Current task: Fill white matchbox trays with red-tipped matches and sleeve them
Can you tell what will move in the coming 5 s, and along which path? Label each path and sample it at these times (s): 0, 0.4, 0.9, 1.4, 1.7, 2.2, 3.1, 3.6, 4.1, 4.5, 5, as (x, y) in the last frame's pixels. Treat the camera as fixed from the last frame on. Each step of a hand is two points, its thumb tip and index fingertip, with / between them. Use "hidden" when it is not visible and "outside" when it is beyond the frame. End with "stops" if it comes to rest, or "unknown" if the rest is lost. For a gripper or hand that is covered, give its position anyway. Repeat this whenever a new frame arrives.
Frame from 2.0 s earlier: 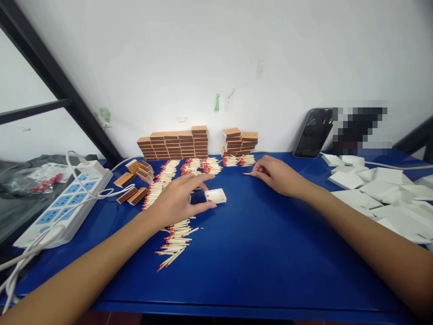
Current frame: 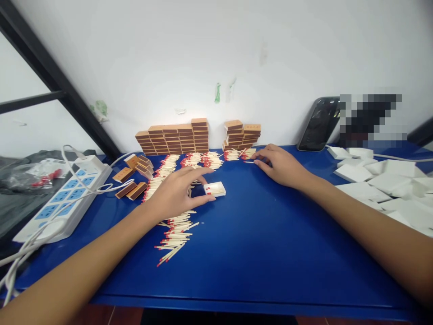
red-tipped match: (249, 162) (250, 162) (248, 162) (236, 174) (219, 193) hidden hidden hidden hidden hidden hidden
red-tipped match: hidden hidden hidden hidden hidden hidden (248, 162) (231, 176) hidden hidden hidden
right hand: (257, 161)/(252, 160) (257, 161)/(250, 160) (255, 163)/(252, 164) (241, 172)/(243, 176) (224, 191)/(224, 195) (257, 160)/(255, 159) (254, 162)/(252, 163) (237, 176)/(238, 180) (235, 176)/(237, 178) (259, 159)/(256, 158) (256, 161)/(254, 163)

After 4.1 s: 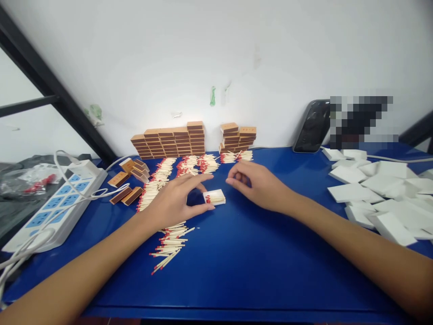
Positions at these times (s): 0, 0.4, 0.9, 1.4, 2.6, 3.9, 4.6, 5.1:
red-tipped match: hidden hidden (246, 165) (235, 172) hidden hidden hidden hidden
red-tipped match: hidden hidden hidden hidden (244, 168) (214, 192) hidden hidden
red-tipped match: hidden hidden hidden hidden (248, 165) (248, 165) (240, 170) (215, 195)
right hand: (232, 179)/(234, 181) (256, 161)/(252, 161) (252, 163)/(251, 165) (240, 173)/(244, 175) (251, 168)/(252, 169) (223, 187)/(224, 190) (249, 168)/(251, 172) (226, 193)/(226, 196)

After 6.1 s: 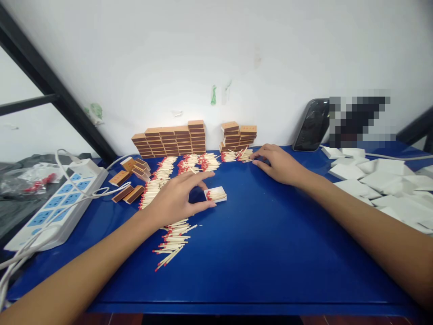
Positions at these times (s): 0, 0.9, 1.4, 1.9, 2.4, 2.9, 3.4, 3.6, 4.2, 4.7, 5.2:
red-tipped match: (247, 160) (216, 194) hidden hidden hidden hidden hidden hidden hidden hidden hidden
red-tipped match: hidden (242, 164) (242, 164) (242, 165) (236, 169) (222, 187) (216, 195) (216, 194) (217, 193) hidden hidden
left hand: (214, 204)/(216, 175) (216, 207)/(218, 177) (214, 205)/(216, 176) (213, 204)/(215, 176) (213, 204)/(215, 178) (214, 206)/(216, 178) (215, 207)/(217, 178) (215, 206)/(217, 177) (215, 206)/(217, 177) (215, 207)/(217, 181) (214, 206)/(216, 183)
right hand: (254, 161)/(251, 161) (224, 192)/(224, 197) (250, 162)/(249, 160) (249, 162)/(246, 161) (242, 168)/(243, 171) (229, 184)/(232, 188) (224, 196)/(225, 199) (223, 196)/(224, 200) (222, 193)/(223, 197) (255, 162)/(254, 160) (254, 160)/(258, 154)

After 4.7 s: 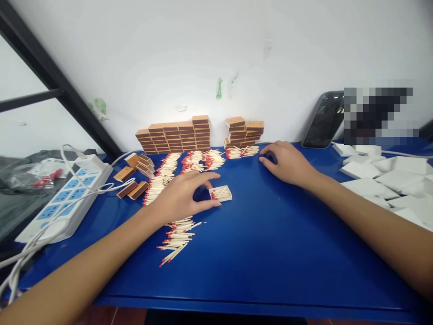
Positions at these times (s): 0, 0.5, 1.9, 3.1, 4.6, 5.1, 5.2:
left hand: (218, 204)/(221, 178) (218, 203)/(220, 180) (219, 202)/(220, 180) (217, 201)/(217, 187) stops
right hand: (260, 158)/(259, 157) (259, 157)/(263, 151) (253, 161)/(253, 156) (251, 165)/(249, 162) stops

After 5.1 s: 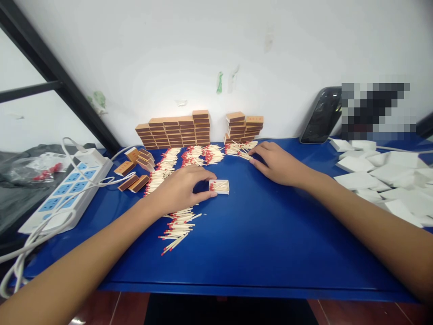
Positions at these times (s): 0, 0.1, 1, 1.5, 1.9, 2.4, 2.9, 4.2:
red-tipped match: hidden hidden hidden hidden hidden (241, 158) (244, 166) (224, 186)
left hand: (216, 193)/(217, 181) (216, 194)/(217, 181) (216, 194)/(217, 182) (216, 194)/(217, 182) (216, 194)/(217, 183) (217, 194)/(219, 177) (215, 193)/(218, 175) (219, 198)/(223, 172)
right hand: (250, 161)/(247, 159) (250, 161)/(247, 159) (250, 161)/(247, 158) (251, 161)/(248, 158) (251, 161)/(248, 158) (246, 159)/(249, 160) (248, 162)/(250, 166) (233, 178)/(233, 180)

